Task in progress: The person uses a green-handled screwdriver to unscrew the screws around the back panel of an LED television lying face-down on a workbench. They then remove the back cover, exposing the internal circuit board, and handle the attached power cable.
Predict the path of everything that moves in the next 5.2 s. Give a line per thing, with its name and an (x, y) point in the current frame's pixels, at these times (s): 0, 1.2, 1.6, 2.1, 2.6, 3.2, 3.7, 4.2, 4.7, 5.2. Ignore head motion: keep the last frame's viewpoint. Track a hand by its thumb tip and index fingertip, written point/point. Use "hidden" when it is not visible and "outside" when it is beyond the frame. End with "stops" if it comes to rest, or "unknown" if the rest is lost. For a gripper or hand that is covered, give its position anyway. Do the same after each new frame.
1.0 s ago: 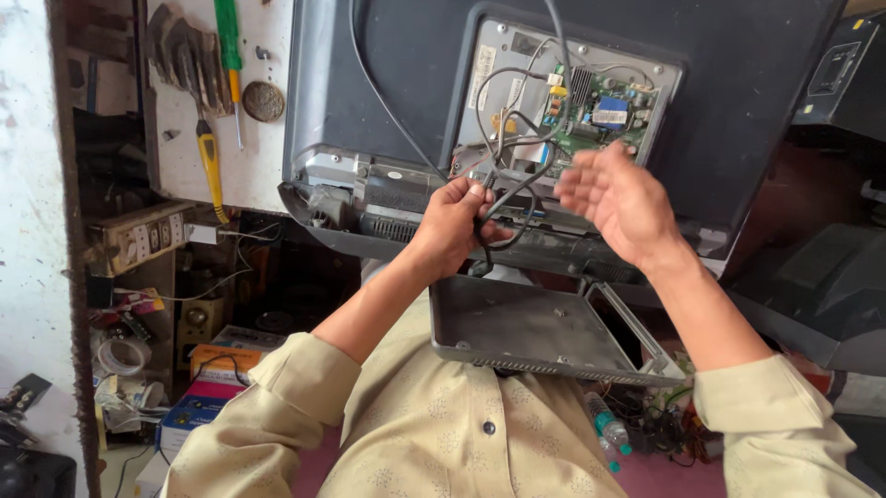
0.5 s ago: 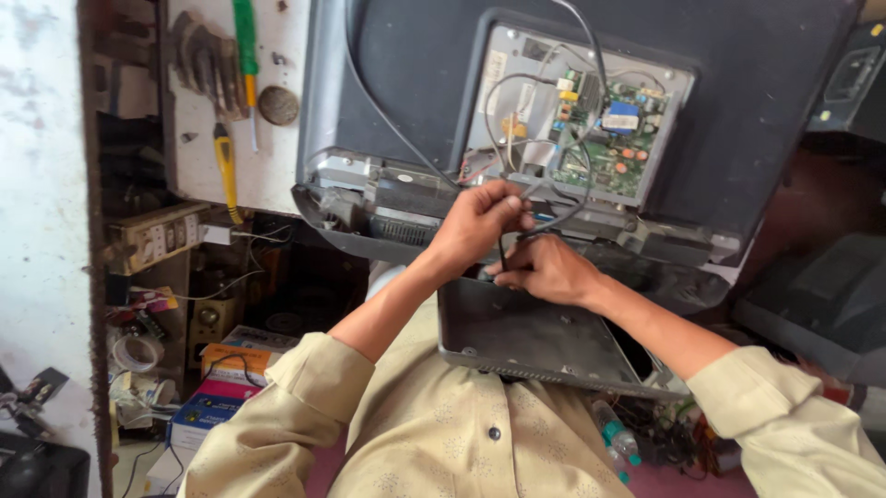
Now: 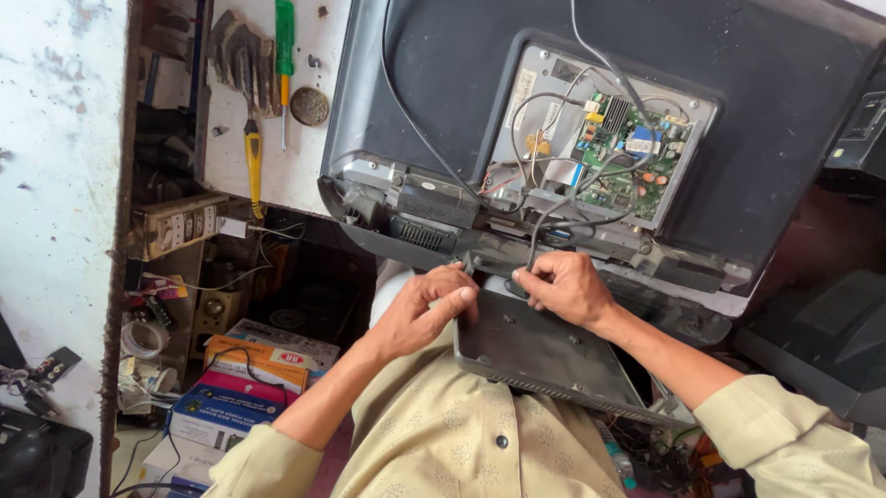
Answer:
dark gray plastic TV back cover: (543, 332) (535, 338) (530, 340) (534, 341) (612, 362) outside outside outside stops
dark gray power cable: (609, 69) (677, 60) (663, 63) (684, 28) (684, 28) (684, 28) (684, 28) (684, 28) (684, 28) (704, 21)
left hand: (473, 290)/(470, 308) (454, 324)/(469, 300) (452, 324)/(466, 301) (457, 340)/(467, 312) (488, 376)/(506, 327) (0, 66)/outside (244, 316)/(257, 343) (252, 306)/(270, 326) (346, 257)/(371, 289) (472, 257)/(457, 299)
right hand: (518, 275)/(533, 290) (685, 169)/(692, 164) (661, 196)/(672, 168) (704, 385)/(660, 355) (707, 382)/(712, 359) (299, 129)/(282, 116) outside (127, 141)/(121, 125) (734, 260)/(717, 247) (665, 190)/(681, 181)

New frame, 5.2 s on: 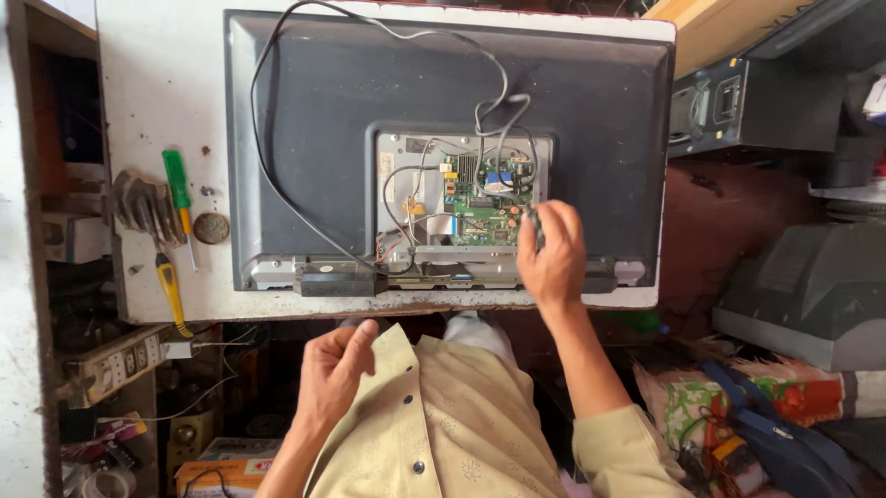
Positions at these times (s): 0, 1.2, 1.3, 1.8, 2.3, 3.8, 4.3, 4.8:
dark gray power cable: (501, 86) (372, 147) (378, 139) (396, 125) (373, 158) (533, 242) (560, 227) (242, 430)
left hand: (372, 322)/(372, 363) (470, 231)/(473, 209) (474, 222)/(477, 204) (440, 208)/(458, 190) (466, 291)/(482, 268) (53, 324)/(42, 298) unknown
right hand: (515, 221)/(525, 210) (707, 258)/(684, 232) (654, 280)/(656, 256) (521, 306)/(518, 289) (491, 299)/(482, 283) (833, 190)/(792, 211) (720, 38)/(713, 54) outside

